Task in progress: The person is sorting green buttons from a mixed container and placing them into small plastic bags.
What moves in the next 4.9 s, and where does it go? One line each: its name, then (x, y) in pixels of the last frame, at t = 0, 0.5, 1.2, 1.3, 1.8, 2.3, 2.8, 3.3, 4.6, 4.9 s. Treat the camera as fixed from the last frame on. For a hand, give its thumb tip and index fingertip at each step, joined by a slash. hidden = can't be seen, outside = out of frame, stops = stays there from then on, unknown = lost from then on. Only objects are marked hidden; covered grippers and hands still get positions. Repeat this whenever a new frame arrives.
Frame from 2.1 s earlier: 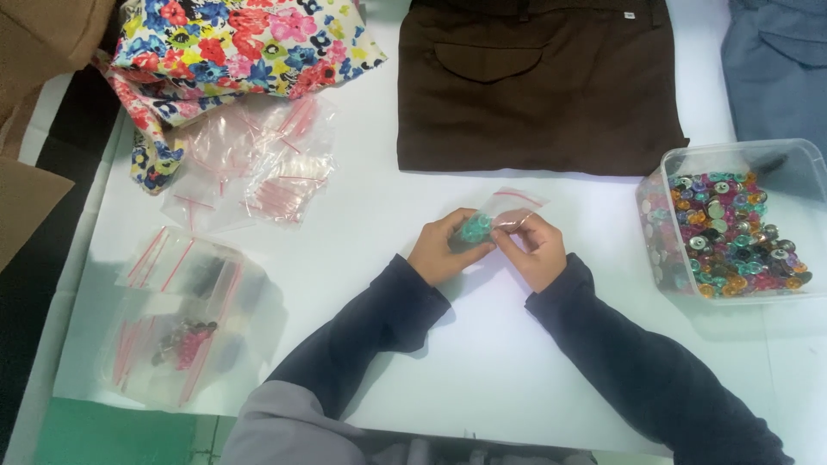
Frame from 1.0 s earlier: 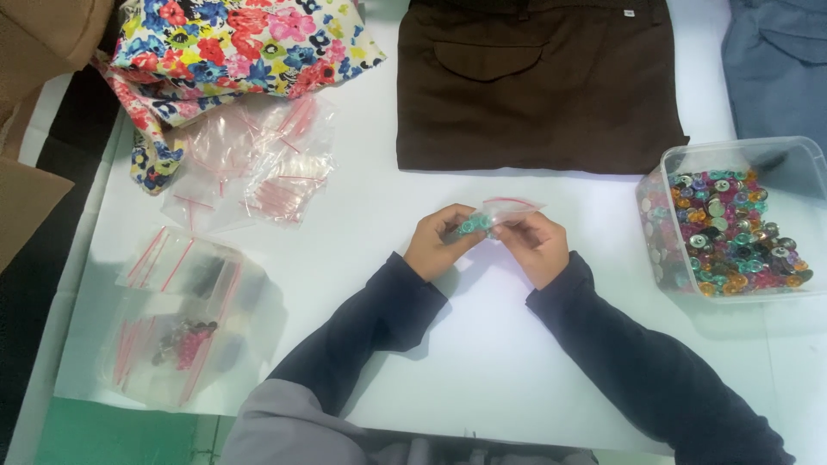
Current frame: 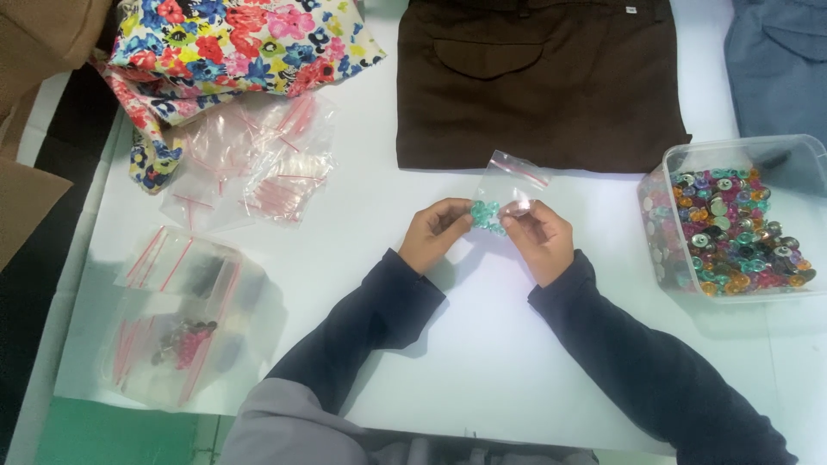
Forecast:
small clear zip bag with green buttons: (504, 196) (504, 196) (506, 203) (504, 207) (507, 211) (503, 219) (501, 221) (500, 228) (503, 227) (504, 220)
left hand: (471, 218)/(477, 205) (470, 218)/(477, 206) (480, 225)/(482, 209) (483, 227)/(482, 209) (484, 227)/(481, 212) (480, 228)/(479, 215) (482, 234)/(480, 212) (486, 241)/(485, 216) (485, 234)/(483, 213) (481, 230)/(482, 217)
right hand: (504, 220)/(505, 216) (500, 227)/(502, 214) (492, 231)/(500, 211) (488, 233)/(494, 213) (503, 219)/(498, 213) (492, 230)/(497, 218) (489, 233)/(493, 223) (494, 235)/(494, 225) (496, 223)/(498, 224) (493, 225)/(500, 223)

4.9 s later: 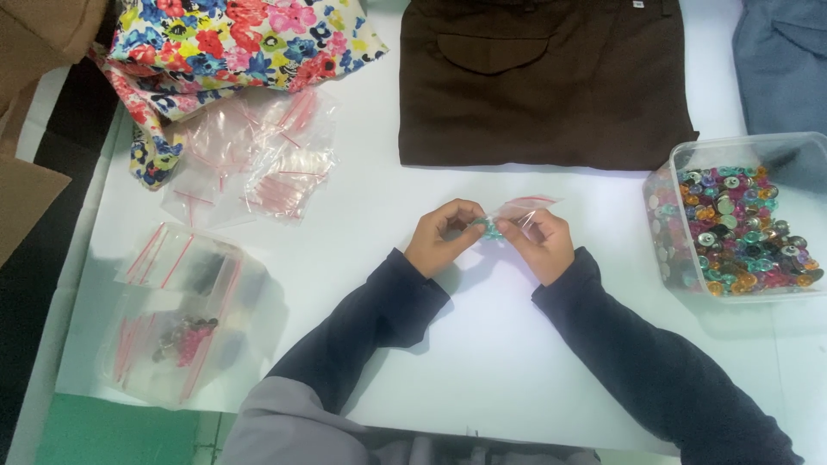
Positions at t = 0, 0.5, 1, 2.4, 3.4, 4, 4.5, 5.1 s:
small clear zip bag with green buttons: (508, 218) (507, 217) (496, 207) (493, 222) (499, 216) stops
right hand: (496, 223)/(503, 222) (495, 222)/(500, 223) (507, 213)/(503, 223) (500, 222)/(499, 212) (492, 223)/(498, 204) (489, 227)/(494, 214) (497, 226)/(498, 222) (497, 226)/(500, 219)

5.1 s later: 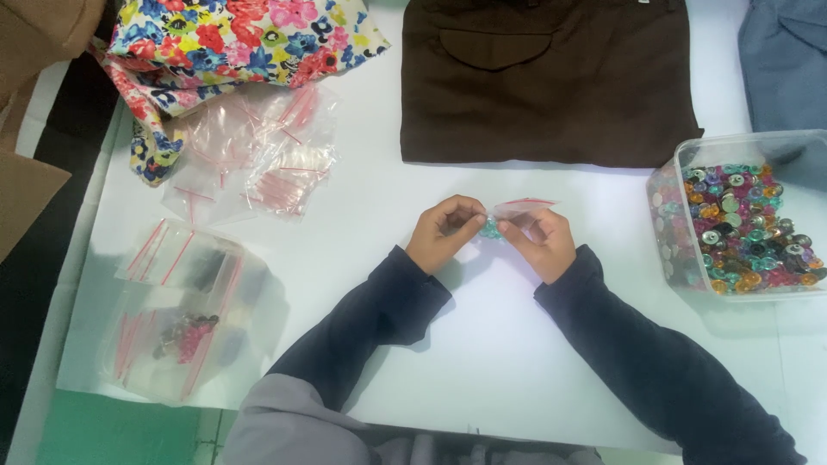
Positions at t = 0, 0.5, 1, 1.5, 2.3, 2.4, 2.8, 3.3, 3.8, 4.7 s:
small clear zip bag with green buttons: (505, 218) (509, 208) (504, 219) (505, 213) (502, 210) (502, 207) (508, 196) (504, 193) (508, 194) (497, 234)
left hand: (483, 221)/(487, 212) (490, 222)/(488, 198) (491, 235)/(492, 214) (488, 229)/(487, 209) (488, 225)/(486, 211) (489, 225)/(488, 207) (482, 215)/(484, 204) (480, 216)/(484, 210) (490, 229)/(487, 210) (489, 238)/(488, 213)
right hand: (499, 225)/(501, 218) (504, 218)/(502, 209) (502, 222)/(503, 217) (509, 214)/(519, 221) (510, 217)/(505, 214) (512, 213)/(508, 214) (518, 209)/(514, 211) (504, 219)/(503, 207) (502, 221)/(503, 210) (510, 218)/(503, 214)

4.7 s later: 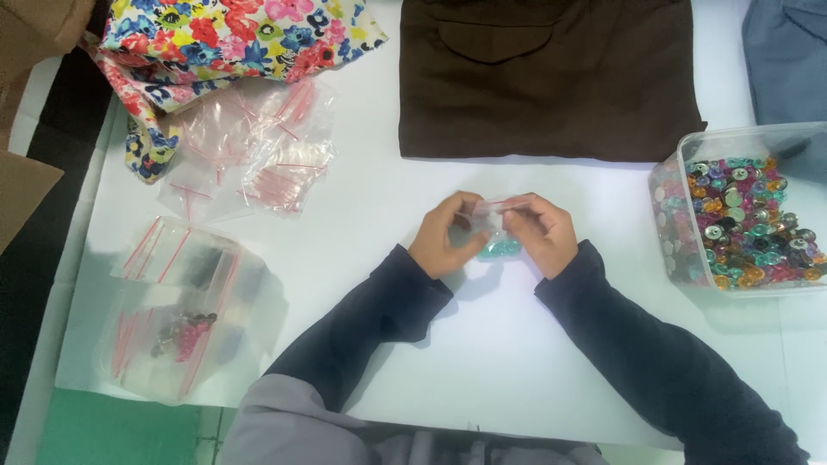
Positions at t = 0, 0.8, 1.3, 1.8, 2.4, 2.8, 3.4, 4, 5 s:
left hand: (488, 234)/(487, 209) (472, 203)/(474, 205) (475, 207)/(474, 205) (471, 202)/(470, 202) (486, 220)/(483, 201) (488, 221)/(489, 210) (475, 208)/(477, 207) stops
right hand: (509, 214)/(502, 210) (523, 198)/(523, 205) (517, 205)/(518, 207) (511, 209)/(515, 212) (505, 209)/(505, 208) (502, 214)/(501, 212) (514, 206)/(512, 207) (523, 200)/(520, 202) (512, 199)/(510, 200)

